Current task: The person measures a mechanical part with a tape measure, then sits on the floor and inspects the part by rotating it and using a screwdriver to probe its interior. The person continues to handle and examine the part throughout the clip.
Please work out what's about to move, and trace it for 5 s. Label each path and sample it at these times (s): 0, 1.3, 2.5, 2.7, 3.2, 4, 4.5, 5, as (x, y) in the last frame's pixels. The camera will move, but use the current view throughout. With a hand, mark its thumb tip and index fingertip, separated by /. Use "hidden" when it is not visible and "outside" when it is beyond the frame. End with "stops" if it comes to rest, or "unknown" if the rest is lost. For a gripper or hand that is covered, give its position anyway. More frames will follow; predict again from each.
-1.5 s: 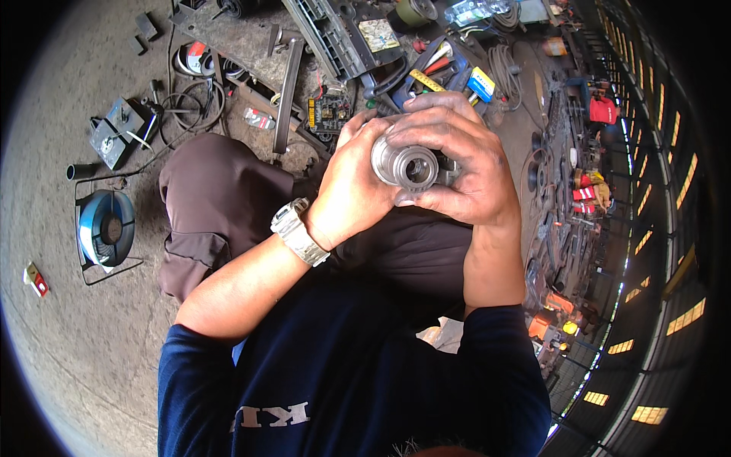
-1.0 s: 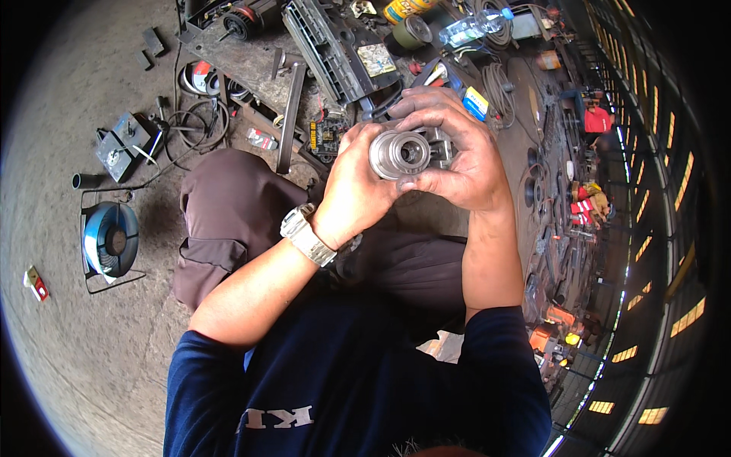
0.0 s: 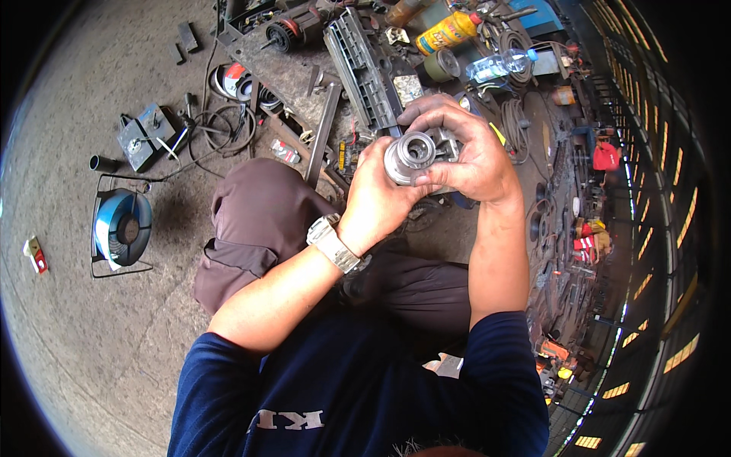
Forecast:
cylindrical metal part with mounting bracket: (420, 154) (417, 180) (398, 168) (405, 170) (416, 168) (421, 209) (427, 213) (417, 212)
left hand: (433, 185)/(406, 146) (417, 208)/(398, 161) (416, 198)/(394, 156) (414, 199)/(395, 156) (424, 200)/(399, 153) (422, 234)/(414, 178) stops
right hand: (415, 187)/(414, 134) (410, 216)/(415, 162) (390, 200)/(391, 147) (397, 203)/(399, 147) (404, 200)/(413, 147) (410, 237)/(422, 190) (415, 242)/(427, 193) (406, 240)/(417, 193)

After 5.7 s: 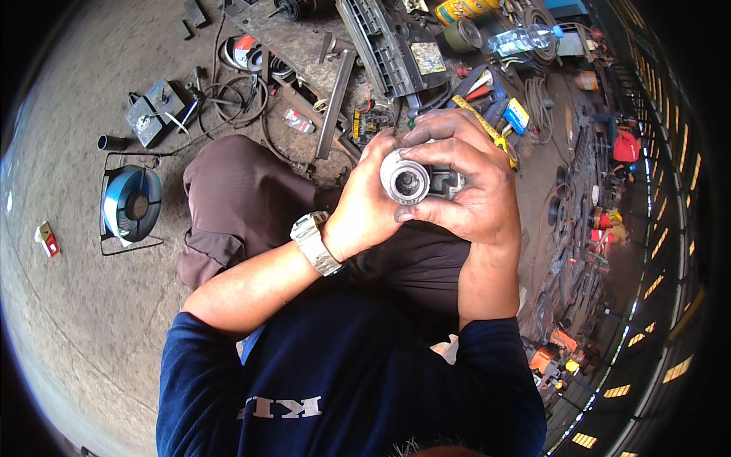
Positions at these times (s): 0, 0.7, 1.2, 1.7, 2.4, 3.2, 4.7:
cylindrical metal part with mounting bracket: (417, 179) (429, 183) (437, 190) (430, 184) (426, 184) (440, 175) (449, 196)
left hand: (428, 205)/(414, 149) (440, 205)/(423, 146) (437, 209)/(428, 145) (441, 209)/(426, 154) (435, 202)/(427, 150) (440, 185)/(435, 144) (458, 216)/(452, 162)
right hand: (403, 217)/(410, 152) (414, 230)/(419, 154) (419, 227)/(431, 168) (414, 216)/(428, 155) (424, 210)/(426, 164) (418, 196)/(457, 152) (442, 228)/(470, 171)

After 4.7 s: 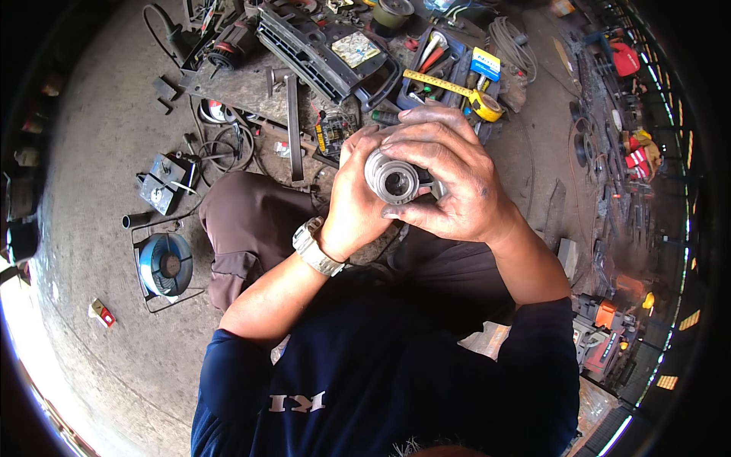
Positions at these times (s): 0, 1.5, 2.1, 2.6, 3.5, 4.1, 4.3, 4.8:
cylindrical metal part with mounting bracket: (397, 178) (385, 186) (353, 169) (372, 177) (403, 187) (375, 187) (370, 189) (382, 160)
left hand: (427, 195)/(400, 141) (411, 192)/(401, 146) (381, 182)/(380, 152) (398, 184)/(396, 153) (422, 197)/(405, 148) (398, 184)/(389, 150) (398, 183)/(383, 145) (416, 194)/(378, 128)
right hand: (391, 215)/(393, 146) (402, 210)/(407, 163) (378, 200)/(389, 146) (397, 206)/(407, 152) (409, 211)/(417, 157) (397, 223)/(409, 160) (392, 233)/(403, 165) (483, 73)/(481, 68)

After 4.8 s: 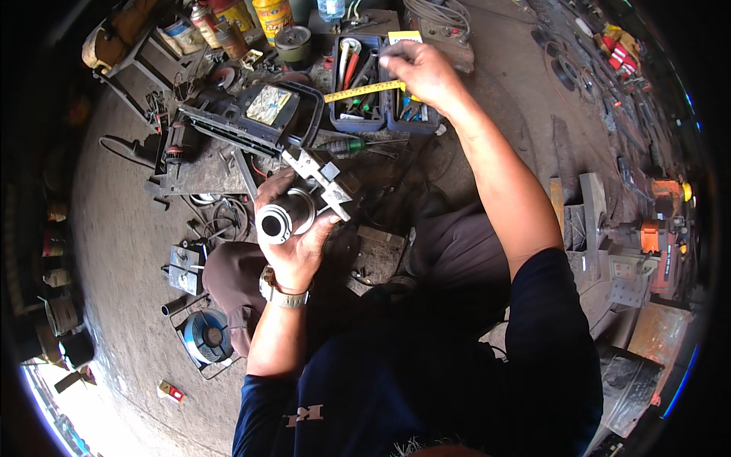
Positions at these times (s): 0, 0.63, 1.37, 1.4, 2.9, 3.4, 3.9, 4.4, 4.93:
cylindrical metal part with mounting bracket: (299, 206) (318, 199) (340, 181) (340, 181) (334, 181) (330, 195) (318, 199) (328, 206) (320, 207)
screwdriver with green and black handle: (355, 145) (336, 152) (105, 288) (103, 329) (71, 415) (354, 173) (385, 86) (358, 70) (335, 78)
left hand: (343, 220)/(287, 179) (357, 215)/(306, 173) (372, 203)/(322, 164) (372, 202)/(322, 163) (366, 202)/(315, 164) (364, 216)/(313, 171) (356, 215)/(303, 172) (361, 224)/(312, 176) (363, 224)/(311, 176)
right hand: (383, 62)/(382, 57) (347, 145)/(344, 137) unknown

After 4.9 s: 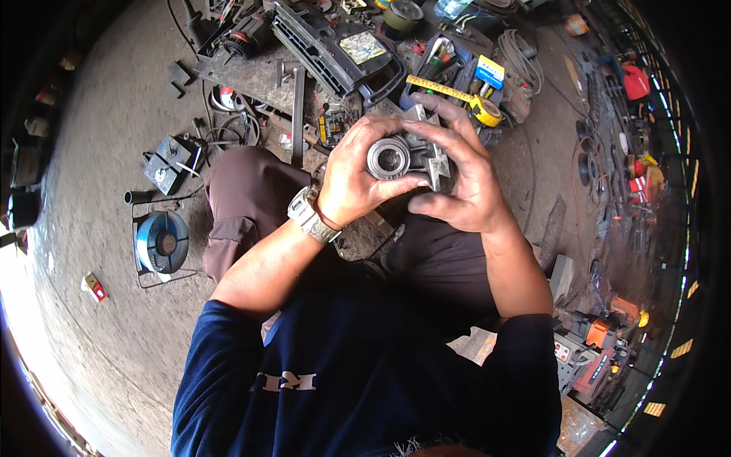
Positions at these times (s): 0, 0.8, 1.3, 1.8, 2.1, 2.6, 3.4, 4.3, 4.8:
cylindrical metal part with mounting bracket: (403, 155) (368, 160) (357, 161) (377, 168) (385, 177) (398, 177) (399, 174) (393, 166) (384, 146)
left hand: (422, 191)/(401, 126) (397, 198)/(365, 125) (389, 194)/(355, 125) (405, 201)/(372, 129) (411, 207)/(381, 136) (421, 211)/(394, 137) (419, 204)/(394, 135) (417, 203)/(387, 129) (414, 180)/(377, 114)
right hand: (413, 206)/(411, 125) (372, 186)/(354, 141) (364, 183)/(342, 141) (376, 192)/(366, 146) (380, 201)/(373, 155) (389, 204)/(388, 157) (391, 199)/(390, 152) (387, 193)/(385, 143) (381, 174)/(379, 126)

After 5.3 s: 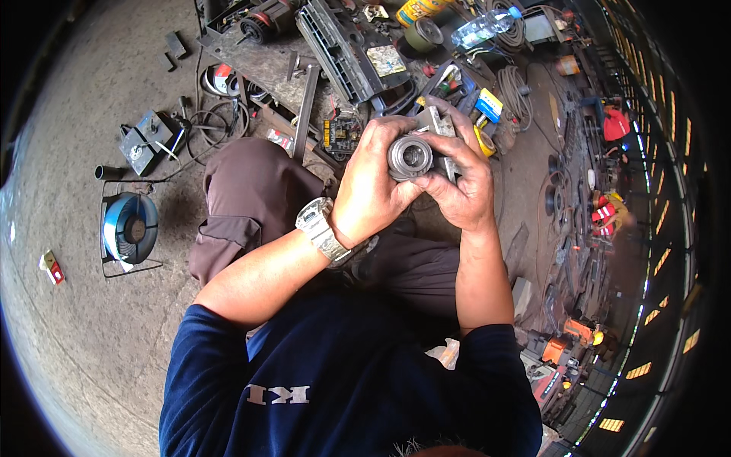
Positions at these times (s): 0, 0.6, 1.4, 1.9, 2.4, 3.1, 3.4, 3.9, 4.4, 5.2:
cylindrical metal part with mounting bracket: (419, 153) (412, 150) (408, 163) (396, 150) (387, 142) (418, 172) (425, 179) (419, 172) (425, 157) (458, 144)
left hand: (435, 180)/(412, 123) (423, 173)/(410, 122) (409, 185)/(400, 131) (402, 168)/(390, 119) (397, 160)/(382, 115) (420, 192)/(412, 138) (423, 199)/(422, 143) (420, 194)/(416, 137) (422, 186)/(413, 118) (443, 175)/(442, 130)

